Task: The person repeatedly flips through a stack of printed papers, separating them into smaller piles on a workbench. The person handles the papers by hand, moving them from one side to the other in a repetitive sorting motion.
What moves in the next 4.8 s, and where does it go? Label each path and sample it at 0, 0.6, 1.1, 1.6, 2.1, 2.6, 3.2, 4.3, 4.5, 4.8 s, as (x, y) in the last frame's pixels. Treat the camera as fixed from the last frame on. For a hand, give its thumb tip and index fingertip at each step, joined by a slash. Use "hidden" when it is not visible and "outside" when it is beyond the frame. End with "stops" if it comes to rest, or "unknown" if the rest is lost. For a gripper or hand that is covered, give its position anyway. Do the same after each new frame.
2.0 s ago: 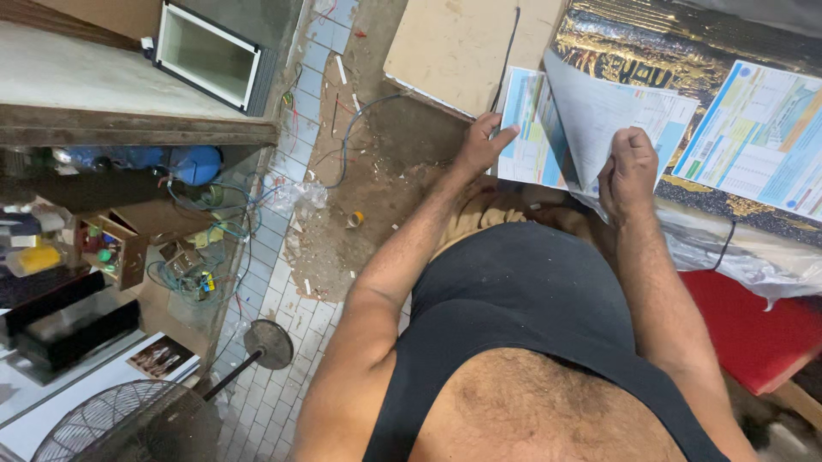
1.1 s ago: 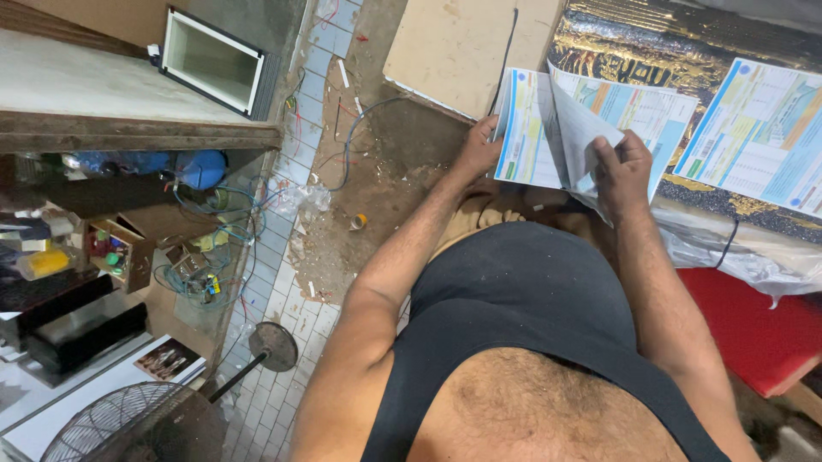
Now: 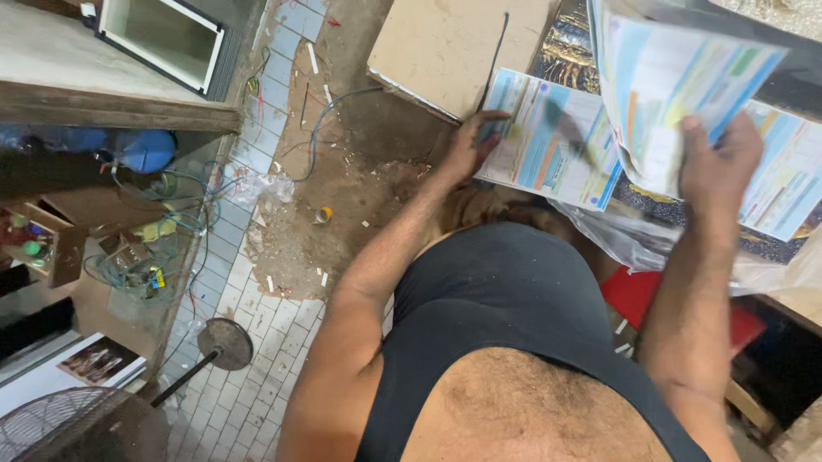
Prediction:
stack of blue printed forms: (550, 139) (569, 148) (616, 158) (613, 152) (601, 147) (581, 153) (593, 131) (591, 140) (588, 140) (598, 154)
blue printed form sheet: (771, 167) (771, 167) (771, 167) (771, 167) (771, 167) (766, 185) (591, 201) hidden hidden hidden
left hand: (498, 137)/(501, 112) (506, 140)/(499, 101) (532, 152)/(535, 119) (536, 138)/(530, 117) (539, 154)/(538, 125) (526, 156)/(513, 104) (536, 152)/(514, 95) (526, 133)/(513, 107) (524, 130)/(514, 109) (528, 134)/(527, 114)
right hand: (692, 122)/(694, 106) (612, 167)/(675, 142) (679, 185)/(679, 182) (652, 182)/(666, 175) (658, 181)/(673, 173) (715, 187)/(722, 188) (643, 183)/(643, 175) (642, 162)/(651, 159) (639, 167)/(672, 158) (651, 166)/(677, 149)

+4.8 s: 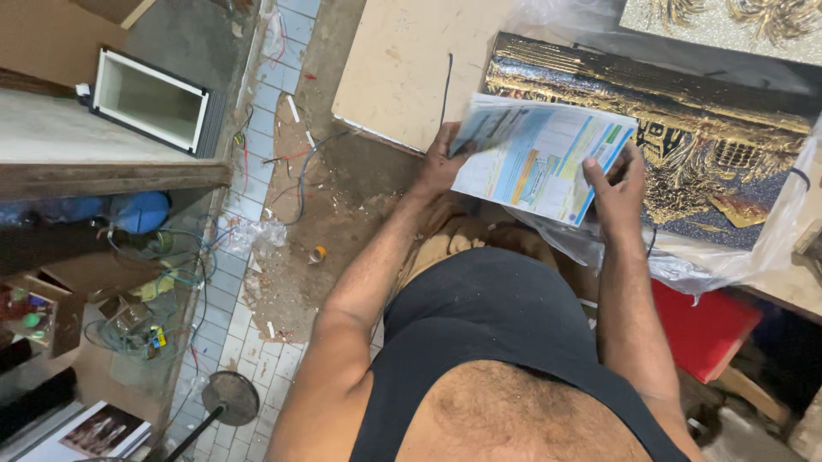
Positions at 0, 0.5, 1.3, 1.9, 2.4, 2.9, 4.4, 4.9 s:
stack of blue printed forms: (542, 157) (565, 145) (559, 167) (457, 132) (358, 128) (365, 144) (496, 134) (526, 139)
black panel with gold house relief: (642, 139) (642, 139) (642, 139) (609, 138) (738, 151) (747, 7) stops
blue printed form sheet: hidden hidden hidden hidden hidden (533, 122) (574, 160) (529, 121)
left hand: (475, 145)/(472, 127) (496, 150)/(492, 132) (498, 183)/(496, 149) (423, 184)/(409, 160) (352, 199)/(337, 180) (354, 217)/(332, 189) (459, 166)/(452, 147) (464, 157)/(469, 139)
right hand: (589, 162)/(612, 144) (590, 179)/(596, 172) (616, 200)/(621, 174) (693, 234)/(732, 235) outside (747, 139)/(771, 133) (587, 150)/(586, 160) (552, 111)/(544, 110)

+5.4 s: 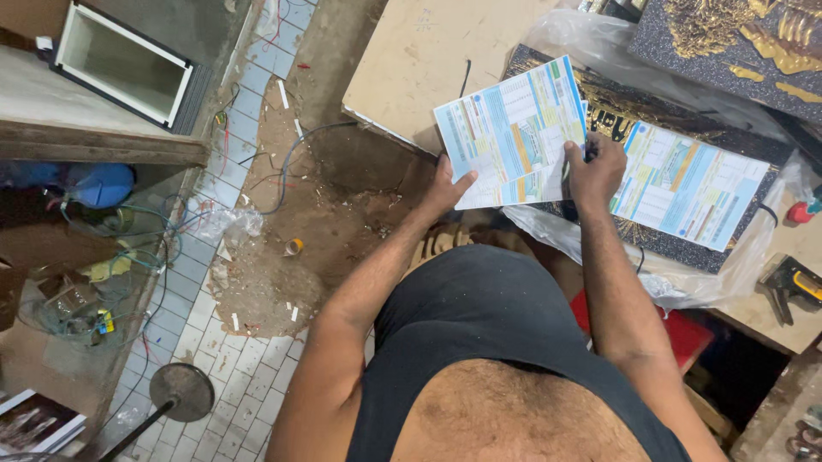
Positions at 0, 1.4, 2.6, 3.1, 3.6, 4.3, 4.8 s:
stack of blue printed forms: (511, 137) (519, 155) (499, 152) (512, 162) (511, 163) (436, 102) (383, 89)
blue printed form sheet: (688, 186) (703, 180) (532, 171) hidden hidden hidden hidden
black panel with gold palm relief: (642, 154) (642, 154) (642, 154) (642, 154) (642, 154) (705, 205) outside
left hand: (472, 176)/(462, 157) (469, 173)/(467, 160) (459, 175)/(456, 154) (459, 160)/(463, 154) (456, 164)/(458, 156) (390, 138)/(386, 122) (350, 147)/(340, 129)
right hand: (571, 147)/(589, 141) (601, 203)/(649, 195) (587, 153)/(593, 131) (555, 122)/(547, 107) (665, 215)/(704, 229) (764, 294)/(755, 290) outside

